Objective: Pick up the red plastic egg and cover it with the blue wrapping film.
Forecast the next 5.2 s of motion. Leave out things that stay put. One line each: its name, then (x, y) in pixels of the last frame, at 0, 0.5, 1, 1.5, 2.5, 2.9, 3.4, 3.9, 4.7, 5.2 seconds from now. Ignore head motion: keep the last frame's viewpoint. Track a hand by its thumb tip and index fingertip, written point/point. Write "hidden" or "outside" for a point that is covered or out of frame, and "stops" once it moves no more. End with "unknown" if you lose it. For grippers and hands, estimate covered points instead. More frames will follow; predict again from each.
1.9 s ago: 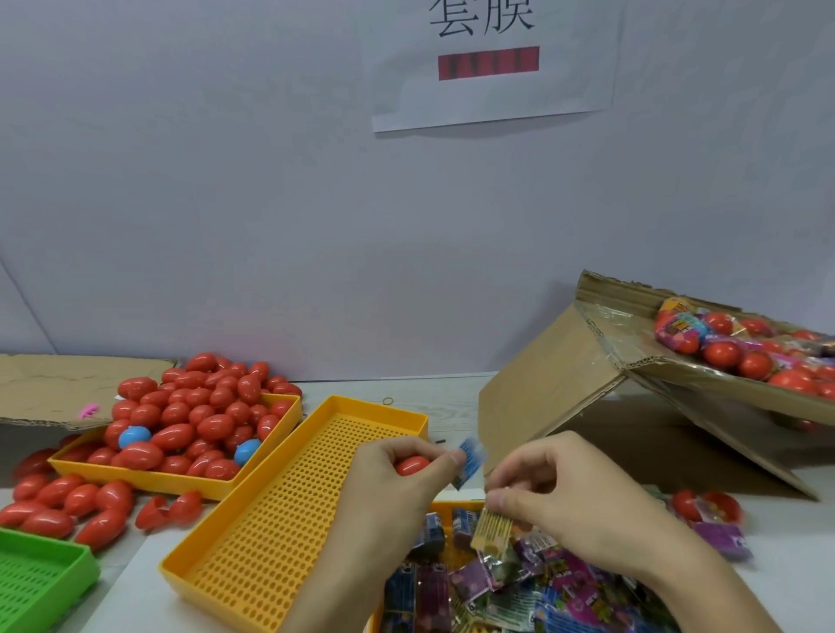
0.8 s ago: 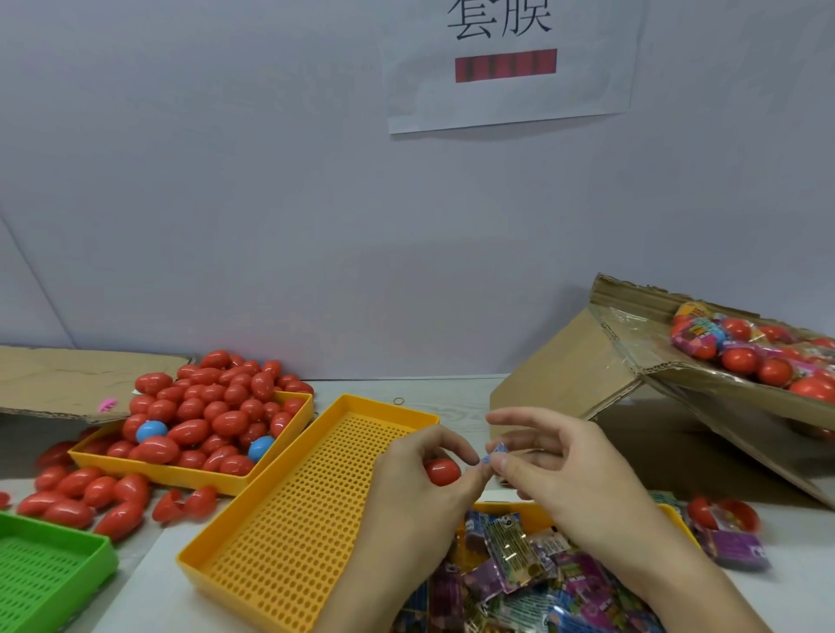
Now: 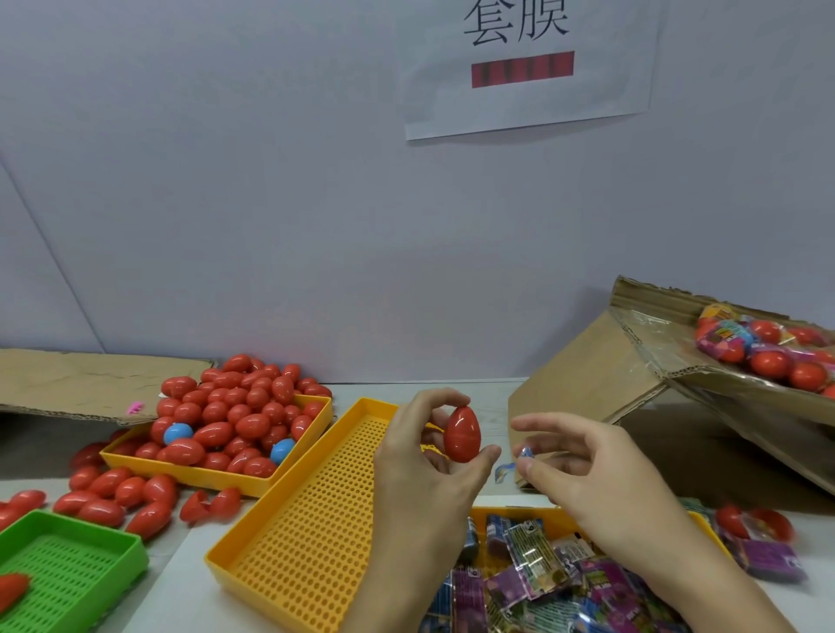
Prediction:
red plastic egg: (462, 435) (461, 422) (453, 427) (448, 423) (440, 441) (440, 451) (455, 463) (455, 459) (458, 469) (452, 459)
blue wrapping film: (514, 465) (513, 463) (513, 463) (512, 462) (511, 463) (511, 460) (506, 453) (503, 441) (504, 454) (509, 453)
left hand: (503, 444)/(477, 405) (465, 408)/(472, 390) (456, 410)/(468, 388) (451, 415)/(482, 412) (443, 415)/(468, 412) (475, 440)/(466, 435) (506, 446)/(501, 448) (499, 450)/(496, 431) (509, 458)/(504, 444) (500, 445)/(500, 462)
right hand: (516, 459)/(508, 422) (515, 457)/(509, 423) (515, 453)/(508, 422) (517, 450)/(509, 421) (517, 450)/(511, 420) (515, 451)/(511, 418) (507, 465)/(506, 414) (514, 461)/(511, 403) (508, 466)/(501, 408) (523, 449)/(507, 411)

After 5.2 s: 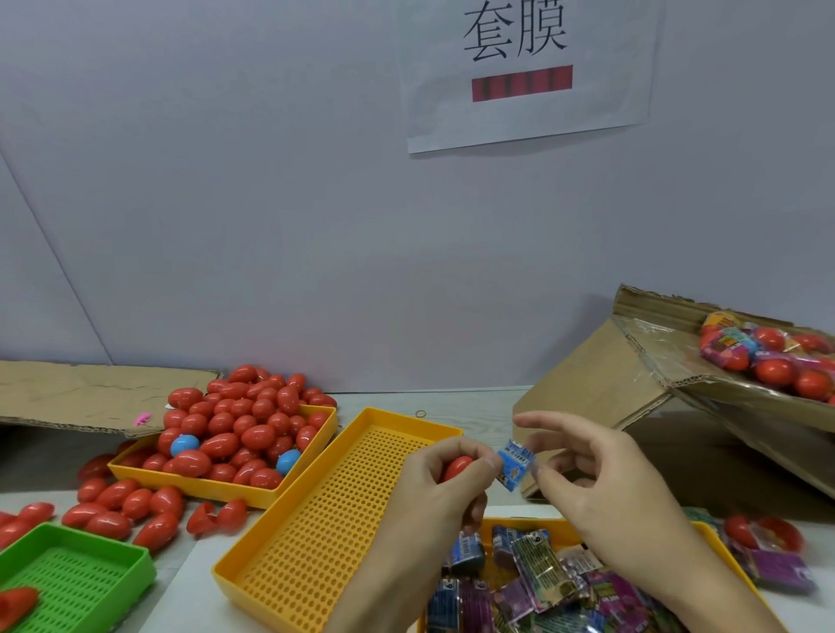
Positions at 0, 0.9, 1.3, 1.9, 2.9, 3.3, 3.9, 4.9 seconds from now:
red plastic egg: (458, 470) (446, 468) (450, 466) (468, 483) (453, 498) (451, 498) (447, 472) (489, 451)
blue wrapping film: (514, 463) (492, 455) (496, 451) (519, 455) (494, 458) (495, 465) (505, 466) (531, 438)
left hand: (505, 456)/(505, 474) (483, 440)/(496, 457) (484, 438)/(504, 456) (509, 456)/(528, 473) (499, 451)/(500, 465) (495, 454)/(496, 471) (492, 449)/(499, 459) (500, 447)/(491, 431)
right hand: (528, 460)/(512, 421) (505, 459)/(496, 448) (524, 440)/(498, 456) (532, 436)/(512, 435) (505, 458)/(491, 439) (499, 464)/(491, 445) (507, 457)/(490, 450) (541, 427)/(534, 429)

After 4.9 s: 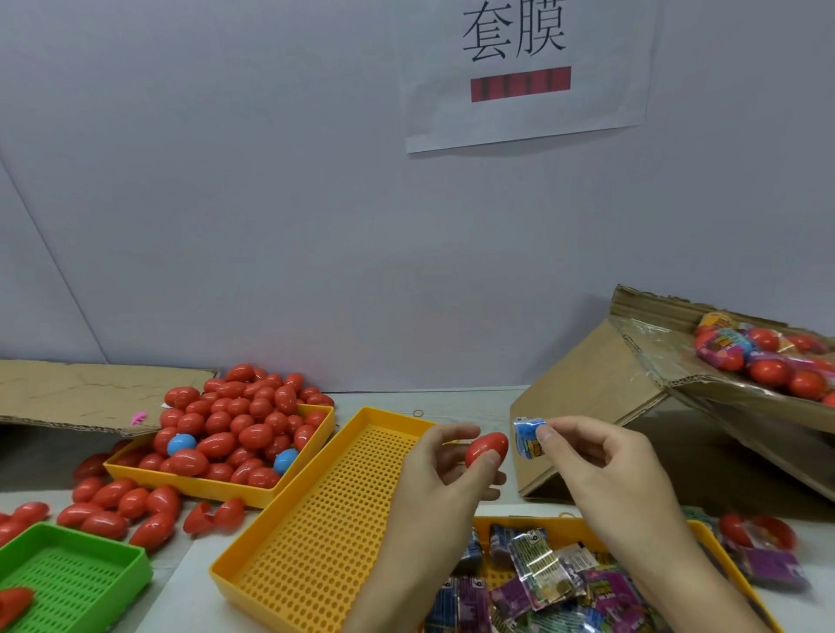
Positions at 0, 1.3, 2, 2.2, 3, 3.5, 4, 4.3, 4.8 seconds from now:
blue wrapping film: (528, 437) (512, 439) (519, 441) (519, 441) (518, 448) (519, 449) (518, 448) (518, 450) (507, 446)
left hand: (498, 446)/(489, 430) (491, 440)/(511, 432) (517, 467)/(505, 433) (519, 467)/(506, 432) (515, 467)/(506, 433) (514, 464)/(509, 432) (513, 464)/(506, 433) (515, 466)/(510, 435) (506, 447)/(501, 421)
right hand: (538, 426)/(532, 429) (515, 445)/(511, 430) (523, 438)/(520, 433) (524, 438)/(521, 432) (527, 440)/(521, 432) (524, 443)/(518, 433) (527, 441)/(520, 433) (526, 441)/(518, 432) (518, 445)/(507, 430)

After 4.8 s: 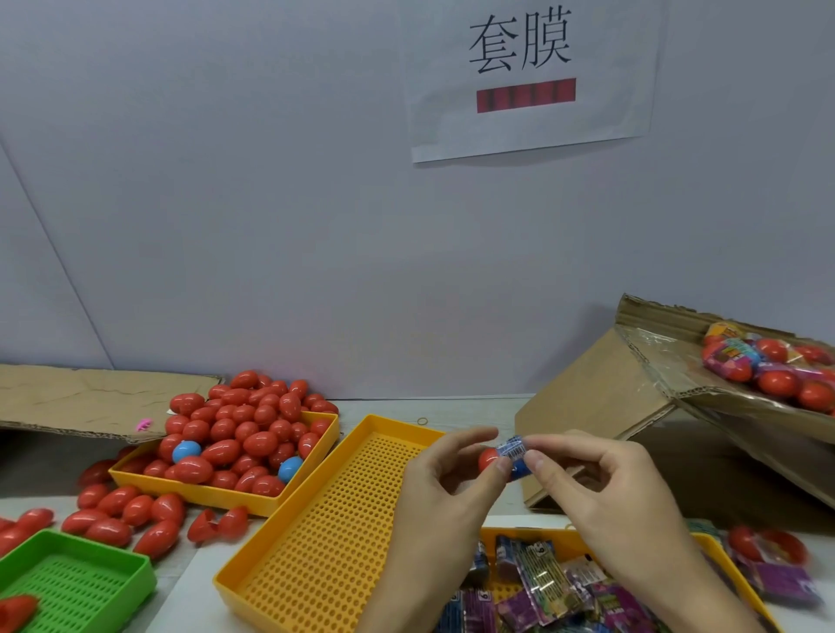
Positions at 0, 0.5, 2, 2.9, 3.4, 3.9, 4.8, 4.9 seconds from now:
red plastic egg: (500, 461) (500, 456) (501, 461) (498, 461) (489, 470) (489, 483) (496, 463) (498, 461)
blue wrapping film: (514, 457) (512, 451) (503, 456) (492, 463) (491, 466) (490, 483) (496, 460) (498, 458)
left hand: (512, 458)/(508, 431) (514, 455)/(510, 445) (491, 439)/(535, 476) (511, 448)/(522, 458) (476, 438)/(516, 471) (471, 446)/(516, 468) (474, 440)/(513, 471) (476, 441)/(508, 465)
right hand: (525, 455)/(513, 441) (483, 479)/(502, 425) (485, 486)/(489, 421) (489, 496)/(483, 430) (472, 499)/(479, 444) (472, 511)/(466, 447) (477, 484)/(482, 428) (480, 482)/(484, 427)

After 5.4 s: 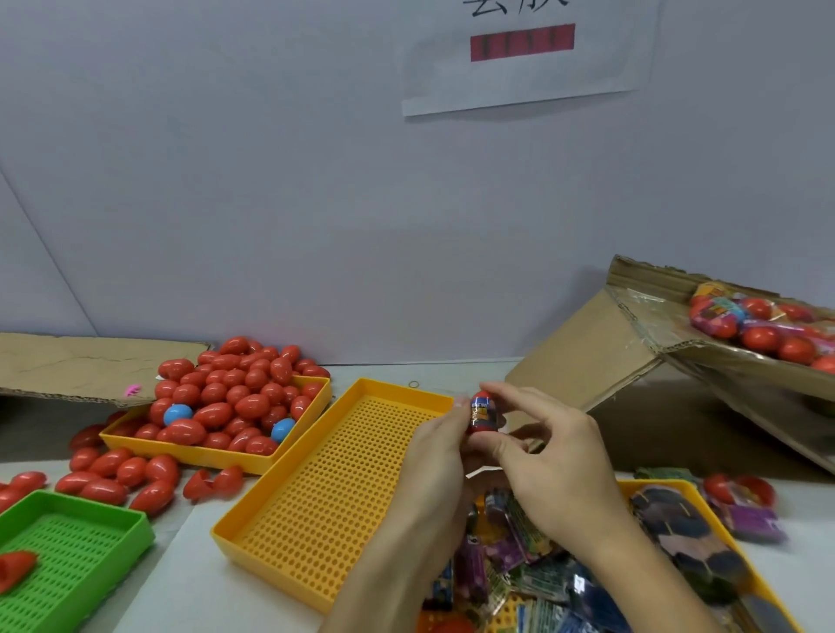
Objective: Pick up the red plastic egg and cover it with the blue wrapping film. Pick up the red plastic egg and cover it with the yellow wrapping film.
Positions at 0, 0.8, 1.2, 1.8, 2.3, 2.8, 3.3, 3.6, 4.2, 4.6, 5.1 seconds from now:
red plastic egg: (484, 414) (491, 400) (448, 408) (695, 293) stops
blue wrapping film: (484, 412) (491, 398) (454, 407) (692, 293) stops
red plastic egg: hidden hidden hidden hidden hidden hidden hidden (381, 343) (470, 410) (479, 399) (481, 396)
left hand: (465, 391)/(519, 416) (476, 383)/(514, 401) (468, 392)/(463, 406) (669, 283)/(629, 287) (348, 381)/(353, 380) (326, 369)/(323, 358) (344, 357)/(345, 354) (389, 333)/(389, 345) (496, 406)/(471, 391) (505, 404)/(487, 389) (515, 401)/(492, 387)
right hand: (468, 431)/(472, 379) (487, 409)/(483, 372) (494, 408)/(493, 366) (434, 542)/(415, 536) (493, 433)/(473, 417) (488, 432)/(470, 425) (497, 421)/(476, 410) (513, 412)/(493, 399) (485, 421)/(471, 401) (494, 403)/(477, 391) (501, 398)/(467, 390)

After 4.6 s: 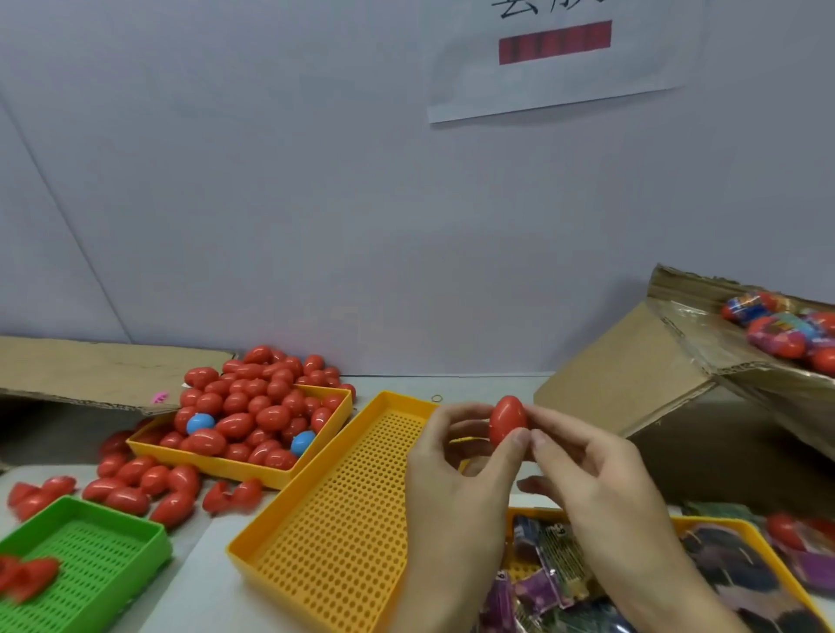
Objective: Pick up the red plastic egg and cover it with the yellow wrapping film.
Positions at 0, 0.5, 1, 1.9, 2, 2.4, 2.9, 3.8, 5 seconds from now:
red plastic egg: (508, 422) (510, 419) (508, 416) (478, 421) (471, 424) (457, 433) (471, 437) (470, 463) (475, 472)
yellow wrapping film: (566, 561) (566, 561) (566, 561) (566, 561) (566, 561) (566, 561) (563, 563) (548, 491) (531, 468)
left hand: (536, 429)/(516, 412) (548, 427)/(522, 410) (535, 417)/(518, 408) (470, 415)/(506, 390) (470, 417)/(484, 391) (473, 429)/(459, 404) (499, 439)/(472, 408) (519, 458)/(523, 472) (514, 473)/(538, 484)
right hand: (523, 426)/(506, 414) (532, 422)/(494, 411) (534, 423)/(496, 411) (570, 409)/(537, 409) (570, 420)/(540, 417) (541, 533)/(550, 523) (537, 543)/(549, 535) (536, 477)/(530, 443) (534, 446)/(521, 408)

